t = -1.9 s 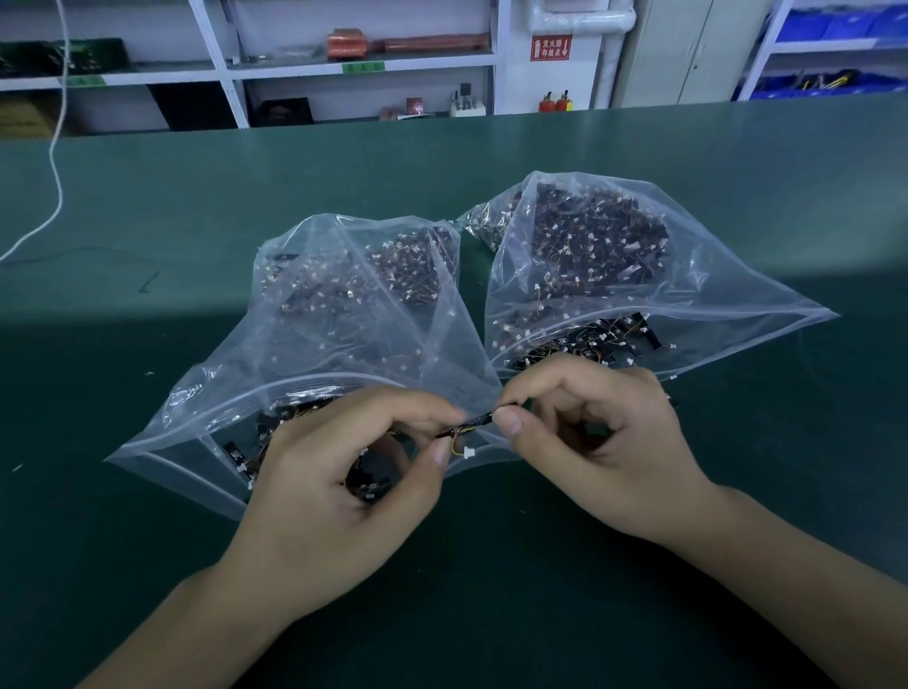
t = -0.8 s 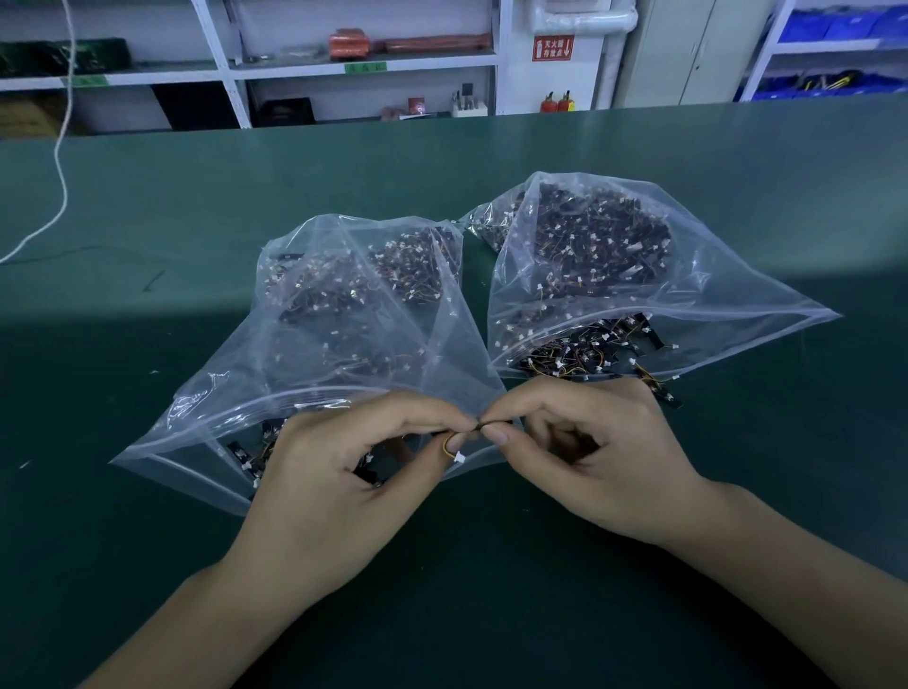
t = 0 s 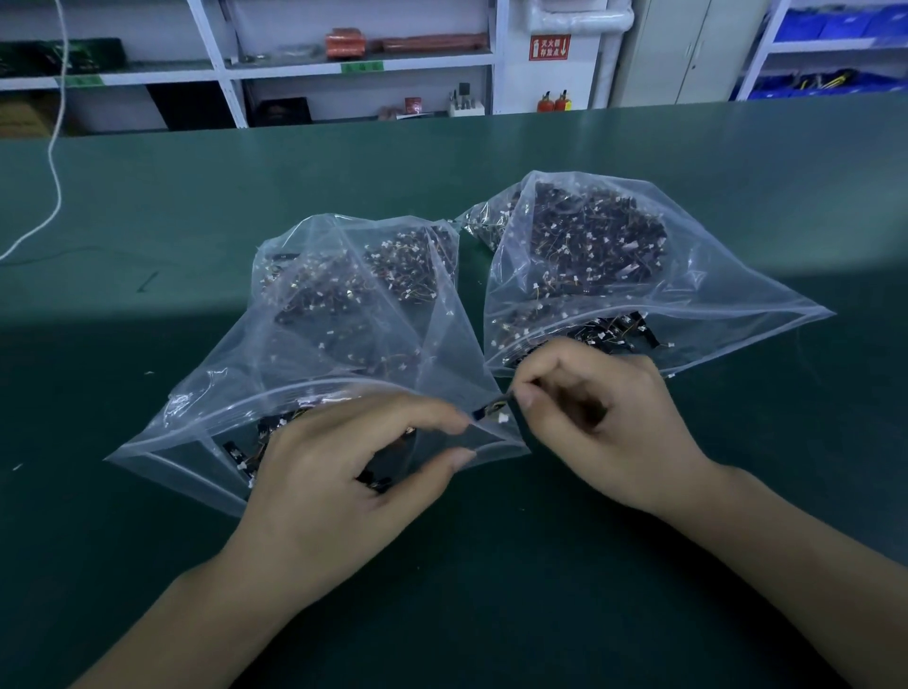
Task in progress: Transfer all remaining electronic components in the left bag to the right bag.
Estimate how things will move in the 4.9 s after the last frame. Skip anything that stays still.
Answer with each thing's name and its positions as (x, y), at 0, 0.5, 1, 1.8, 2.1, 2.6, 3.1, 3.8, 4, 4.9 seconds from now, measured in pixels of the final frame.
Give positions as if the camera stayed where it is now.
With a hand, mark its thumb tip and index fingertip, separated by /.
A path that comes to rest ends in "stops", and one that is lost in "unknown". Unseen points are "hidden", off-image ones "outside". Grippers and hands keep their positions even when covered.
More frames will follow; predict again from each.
small black circuit strip with wired white connector: hidden hidden hidden hidden hidden (456, 446) (477, 467) (470, 429) stops
left hand: (455, 444)/(452, 421) (437, 434)/(441, 440) (430, 450)/(429, 428) (393, 427)/(395, 440) (391, 413)/(393, 431) (435, 434)/(475, 404) (457, 455)/(472, 435) (458, 435)/(447, 420) (454, 434)/(447, 425) (453, 436)/(450, 430)
right hand: (526, 390)/(530, 403) (575, 337)/(575, 349) (568, 338)/(551, 337) (547, 358)/(531, 355) (543, 361)/(526, 356) (532, 369)/(514, 364) (522, 394)/(497, 391) (497, 414)/(494, 396) (495, 416)/(496, 394) (494, 415)/(490, 407)

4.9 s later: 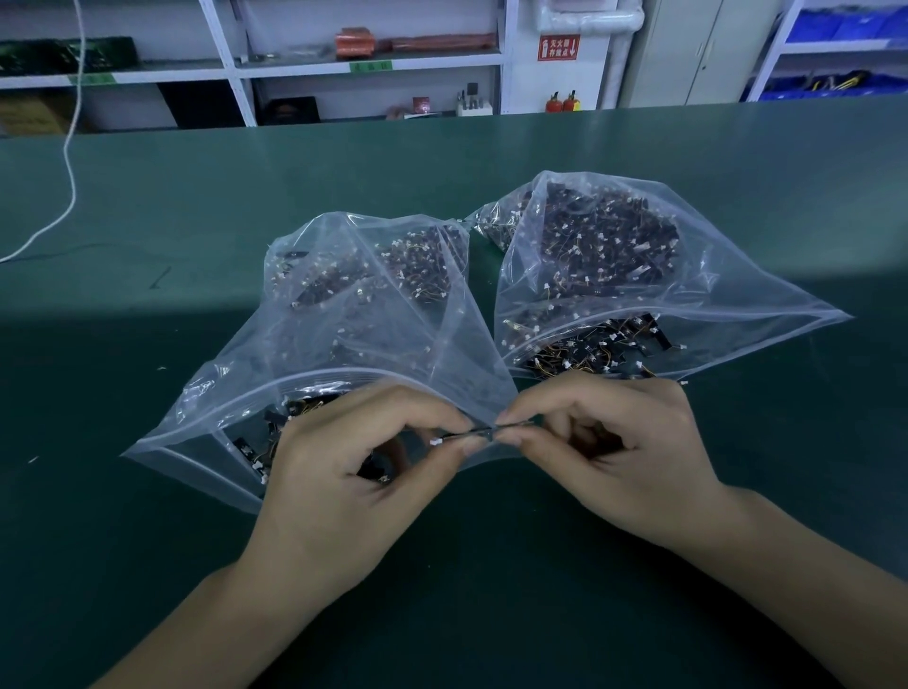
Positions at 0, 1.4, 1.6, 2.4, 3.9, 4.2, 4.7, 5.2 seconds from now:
left hand: (466, 435)/(463, 429) (427, 404)/(418, 417) unknown
right hand: (507, 415)/(503, 407) (598, 329)/(598, 352) (580, 329)/(577, 345) (539, 375)/(548, 395) (509, 415)/(508, 400) (506, 423)/(509, 401) (501, 419)/(508, 409) (507, 417)/(515, 413)

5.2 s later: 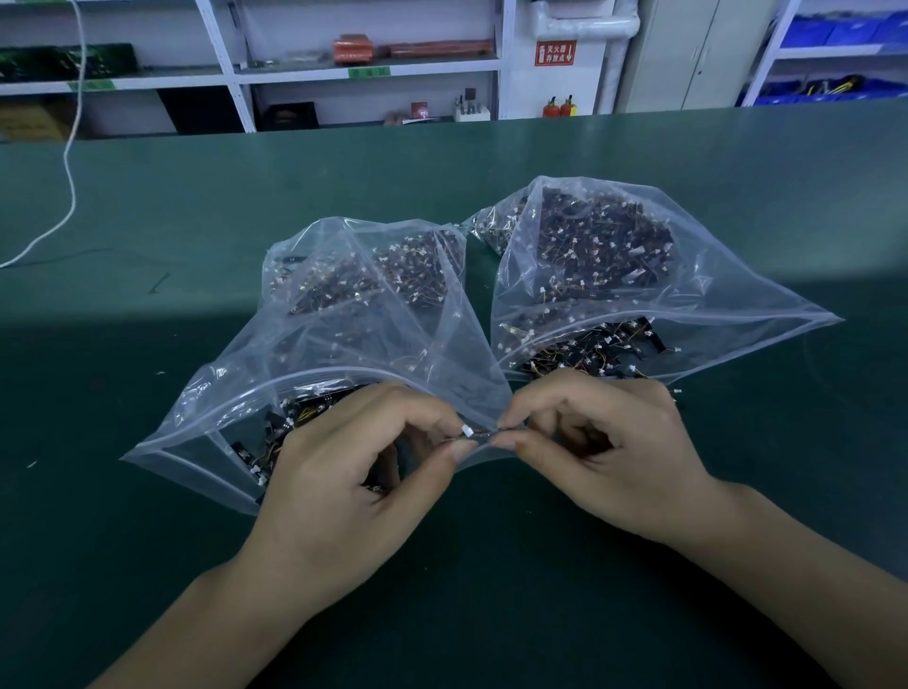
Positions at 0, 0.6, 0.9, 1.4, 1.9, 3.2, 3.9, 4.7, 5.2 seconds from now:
small black circuit strip with wired white connector: (487, 435) (549, 374) hidden hidden hidden hidden hidden hidden hidden
left hand: (459, 439)/(458, 428) (430, 418)/(439, 379) (433, 416)/(446, 385) (428, 415)/(430, 433) (406, 441)/(401, 413) (437, 449)/(462, 450) (452, 436)/(455, 428) (449, 433)/(465, 407) (444, 434)/(459, 392)
right hand: (503, 420)/(510, 415) (556, 371)/(576, 381) (577, 352)/(597, 363) (589, 351)/(584, 352) (537, 373)/(549, 387) (492, 450)/(484, 392) (501, 417)/(506, 421) (505, 411)/(501, 406) (503, 417)/(497, 410)

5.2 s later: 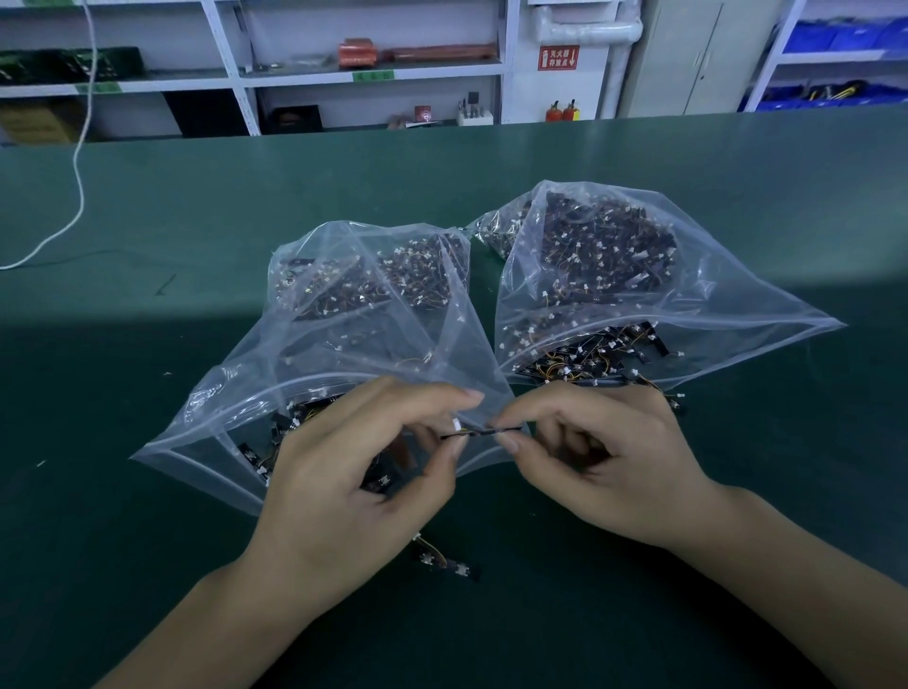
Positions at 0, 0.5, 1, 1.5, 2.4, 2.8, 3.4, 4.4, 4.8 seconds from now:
small black circuit strip with wired white connector: (445, 564) (445, 564) (445, 564) (445, 564) (445, 564) (471, 555) (495, 457) (485, 436) (486, 437)
left hand: (450, 436)/(466, 395) (452, 439)/(475, 403) (455, 437)/(475, 401) (459, 436)/(447, 462) (451, 586)/(454, 520) (466, 563)/(450, 539) (478, 458)/(458, 462) (456, 434)/(453, 448) (459, 435)/(460, 446)
right hand: (508, 420)/(502, 413) (507, 425)/(503, 422) (510, 419)/(505, 417) (590, 364)/(599, 375) (610, 351)/(595, 352) (582, 355)/(563, 361) (504, 440)/(510, 451) (509, 424)/(510, 441) (513, 428)/(515, 444)

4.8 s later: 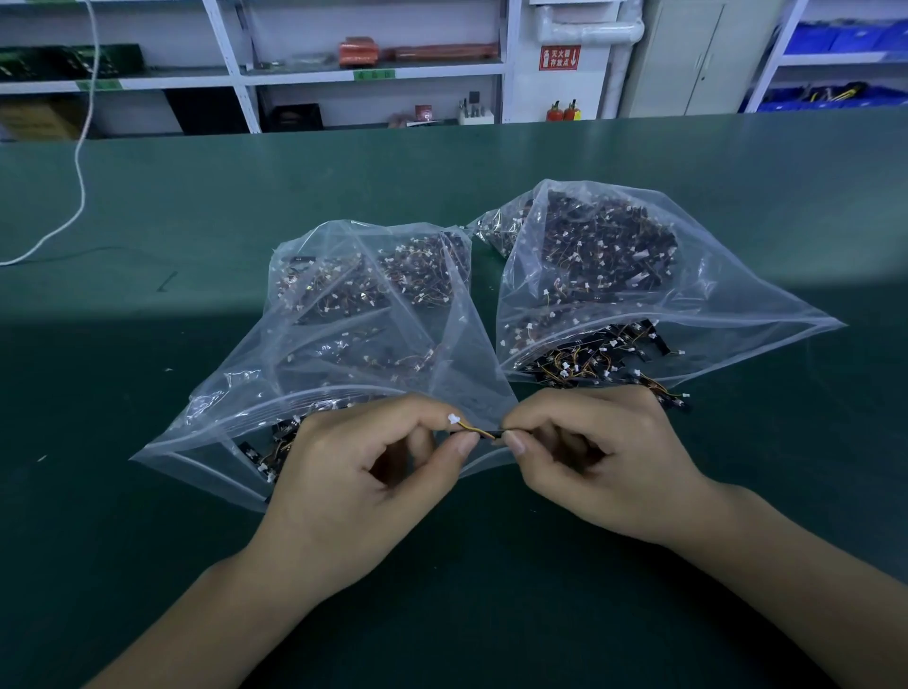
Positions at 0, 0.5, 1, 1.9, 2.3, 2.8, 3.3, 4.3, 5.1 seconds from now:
small black circuit strip with wired white connector: hidden hidden hidden hidden hidden (468, 444) (478, 423) (483, 431) (484, 439)
left hand: (461, 432)/(461, 442) (461, 431)/(461, 440) (453, 429)/(424, 476) (407, 434)/(423, 434) (405, 411)/(427, 416) (448, 420)/(458, 412) (430, 405)/(464, 397) (452, 425)/(456, 435) (458, 433)/(458, 443)
right hand: (514, 424)/(516, 441) (511, 425)/(516, 443) (600, 358)/(610, 381) (574, 358)/(572, 364) (557, 368)/(556, 375) (500, 459)/(493, 412) (504, 421)/(505, 424) (500, 423)/(498, 440) (500, 432)/(498, 448)

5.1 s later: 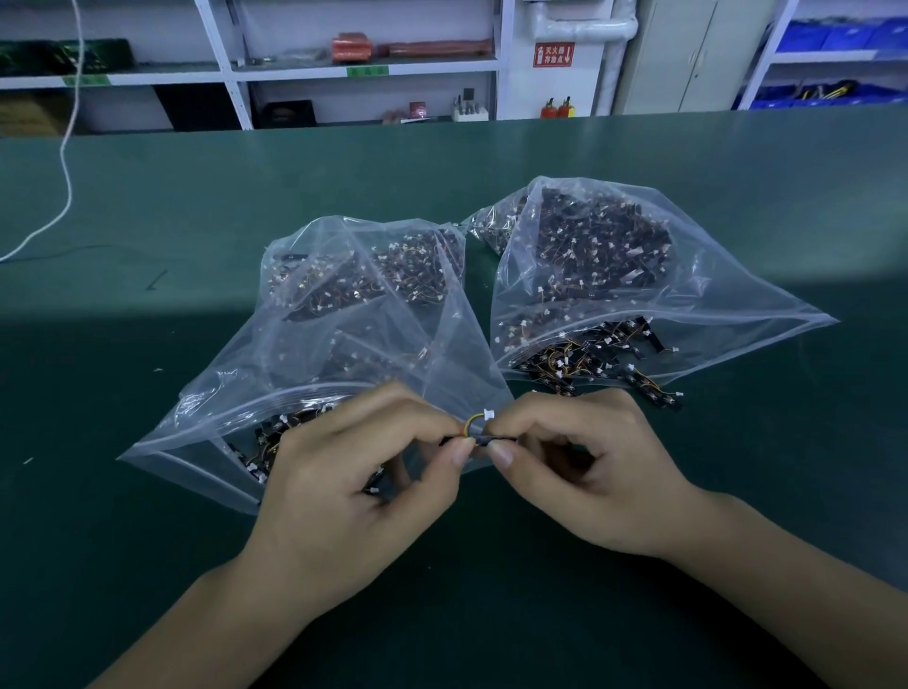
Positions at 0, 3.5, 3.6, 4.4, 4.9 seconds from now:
small black circuit strip with wired white connector: hidden (423, 433) (445, 462) (470, 442) (488, 427)
left hand: (451, 431)/(452, 442) (430, 439)/(443, 434) (446, 460)/(454, 460) unknown
right hand: (493, 430)/(492, 446) (525, 380)/(587, 429) (522, 382)/(584, 430) unknown

